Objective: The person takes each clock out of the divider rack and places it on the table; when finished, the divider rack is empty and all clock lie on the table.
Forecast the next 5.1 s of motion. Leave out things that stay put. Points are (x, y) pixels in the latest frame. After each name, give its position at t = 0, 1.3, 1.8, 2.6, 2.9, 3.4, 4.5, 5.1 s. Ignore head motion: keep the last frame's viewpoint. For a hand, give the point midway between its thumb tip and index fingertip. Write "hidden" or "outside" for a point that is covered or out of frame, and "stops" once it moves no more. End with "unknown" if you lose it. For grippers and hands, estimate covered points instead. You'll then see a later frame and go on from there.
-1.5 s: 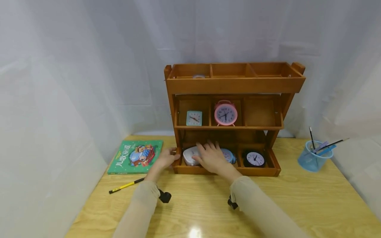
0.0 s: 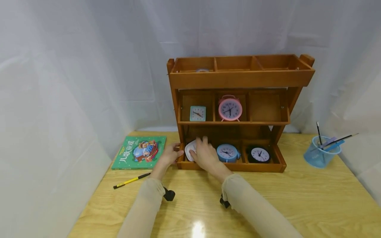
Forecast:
white square alarm clock: (193, 151) (192, 150) (193, 150) (197, 149) (198, 155) (192, 183) (191, 191) (193, 191)
right hand: (189, 143) (187, 142) (188, 142) (199, 141) (200, 145) (190, 170) (191, 183) (193, 182)

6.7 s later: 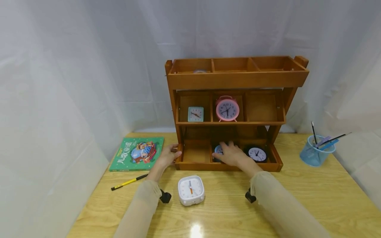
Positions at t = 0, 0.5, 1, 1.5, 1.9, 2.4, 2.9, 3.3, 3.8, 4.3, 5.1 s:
blue twin-bell alarm clock: (222, 153) (222, 152) (220, 152) (219, 152) (220, 152) (222, 152) (222, 151) (221, 149) (221, 147) (223, 145) (226, 158)
right hand: (211, 147) (213, 147) (210, 148) (209, 146) (211, 146) (217, 143) (221, 142) (227, 140) (220, 138) (225, 138) (226, 149)

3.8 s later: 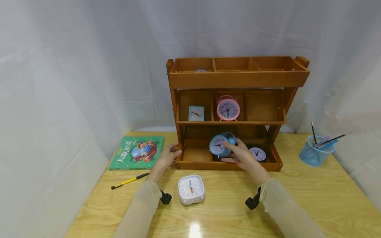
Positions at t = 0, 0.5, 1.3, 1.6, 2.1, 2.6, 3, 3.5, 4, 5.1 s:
blue twin-bell alarm clock: (221, 146) (224, 144) (226, 158) (227, 168) (222, 193) (222, 196) stops
right hand: (221, 138) (225, 137) (226, 148) (227, 158) (221, 180) (222, 182) (221, 184) (228, 166) (239, 144) (242, 146)

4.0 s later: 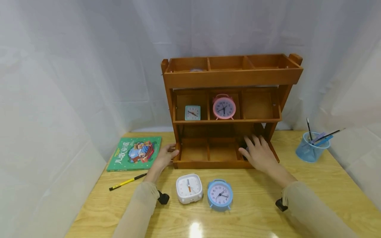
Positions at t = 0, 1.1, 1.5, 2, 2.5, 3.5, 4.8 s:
black twin-bell alarm clock: hidden (250, 150) (249, 150) (250, 151) (250, 150) (250, 148) (251, 170)
right hand: (236, 143) (239, 144) (238, 143) (238, 143) (241, 141) (244, 139) (250, 158)

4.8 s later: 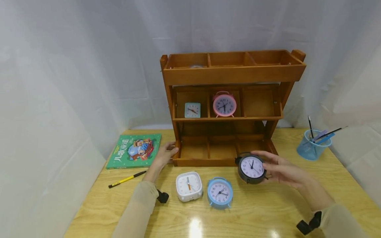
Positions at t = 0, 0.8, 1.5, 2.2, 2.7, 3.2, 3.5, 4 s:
black twin-bell alarm clock: (252, 169) (250, 191) stops
right hand: (250, 157) (245, 179) (245, 179) (246, 179) (245, 172) (209, 147) (194, 128) (181, 108)

